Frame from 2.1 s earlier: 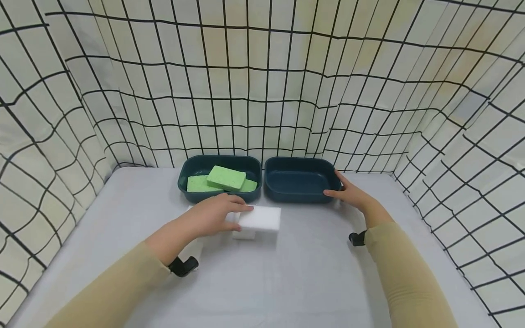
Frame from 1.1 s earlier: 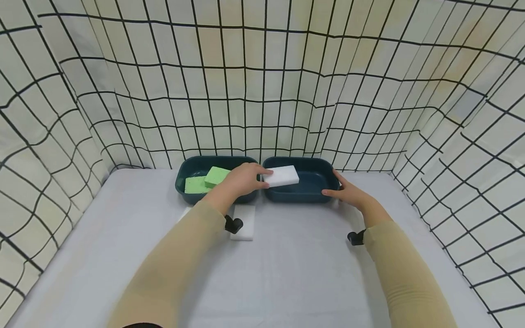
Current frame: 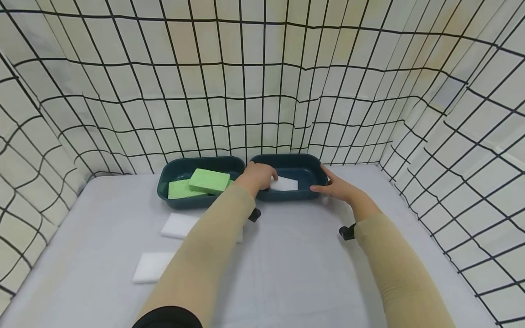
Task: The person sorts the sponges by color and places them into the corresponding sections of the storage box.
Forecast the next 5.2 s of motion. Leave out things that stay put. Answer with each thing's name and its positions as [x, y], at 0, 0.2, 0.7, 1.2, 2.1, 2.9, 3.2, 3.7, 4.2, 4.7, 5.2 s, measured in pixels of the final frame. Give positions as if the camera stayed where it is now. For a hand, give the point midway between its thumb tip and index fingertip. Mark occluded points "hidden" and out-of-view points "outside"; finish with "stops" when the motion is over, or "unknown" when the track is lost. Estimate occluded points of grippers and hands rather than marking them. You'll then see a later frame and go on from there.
white sponge: [240, 236] [240, 236] [240, 236] [240, 236] [240, 236] [240, 236] [228, 230] [227, 229] [232, 233] [234, 236] [232, 238]
left hand: [262, 180] [263, 178] [271, 178] [271, 178] [231, 207] [225, 223] [227, 223] [228, 224] [230, 229] [230, 233] [219, 235]

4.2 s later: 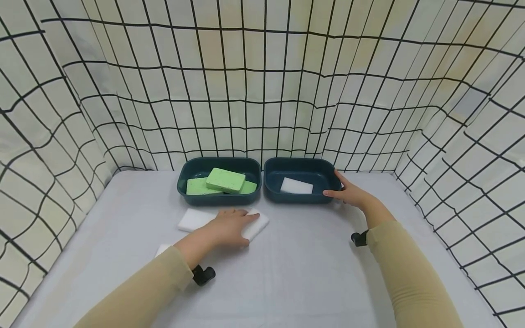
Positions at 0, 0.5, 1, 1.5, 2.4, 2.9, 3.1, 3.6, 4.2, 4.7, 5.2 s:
white sponge: [253, 225] [255, 228] [253, 229] [253, 228] [255, 208] [266, 192] [273, 186] [296, 178] [310, 186] stops
left hand: [244, 227] [244, 231] [233, 232] [236, 232] [236, 211] [247, 195] [255, 189] [277, 178] [292, 185] [291, 185] [292, 178]

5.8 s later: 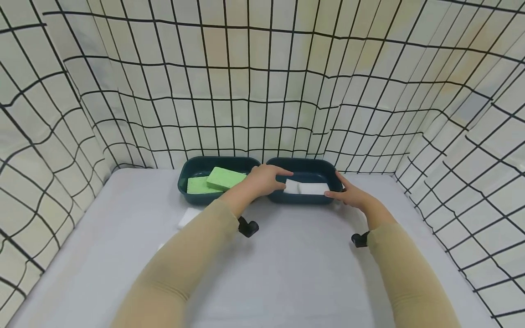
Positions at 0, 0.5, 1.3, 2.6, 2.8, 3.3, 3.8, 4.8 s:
white sponge: [189, 218] [189, 218] [189, 218] [201, 222] [202, 222] [201, 221] [205, 219] [241, 197]
left hand: [280, 180] [247, 191] [189, 214] [184, 218] [183, 219] [182, 220] [184, 220] [216, 200]

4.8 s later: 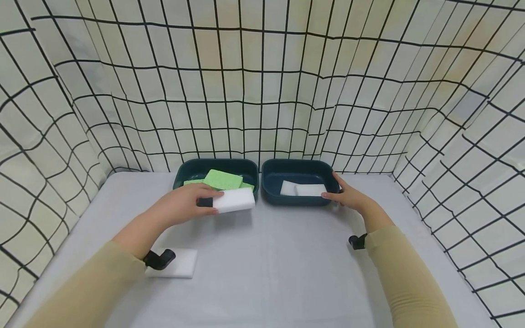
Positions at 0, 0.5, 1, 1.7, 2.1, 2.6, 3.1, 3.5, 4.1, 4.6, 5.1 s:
white sponge: [234, 200] [261, 177] [278, 173] [291, 175] [294, 175] [293, 177] stops
left hand: [211, 203] [240, 181] [259, 174] [272, 175] [275, 174] [275, 171] [273, 173] [254, 178] [201, 200] [166, 236] [153, 258]

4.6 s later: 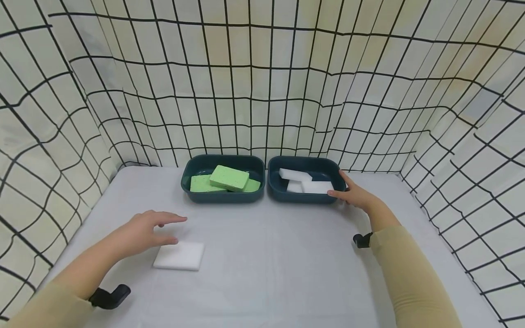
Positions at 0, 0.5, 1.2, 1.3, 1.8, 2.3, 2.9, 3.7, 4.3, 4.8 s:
white sponge: [180, 256] [180, 256] [174, 256] [175, 256] [186, 242] [228, 218] [268, 183] [282, 171] [288, 175] [291, 179]
left hand: [175, 230] [162, 250] [159, 256] [160, 256] [172, 241] [209, 218] [246, 183] [262, 171] [268, 174] [269, 179]

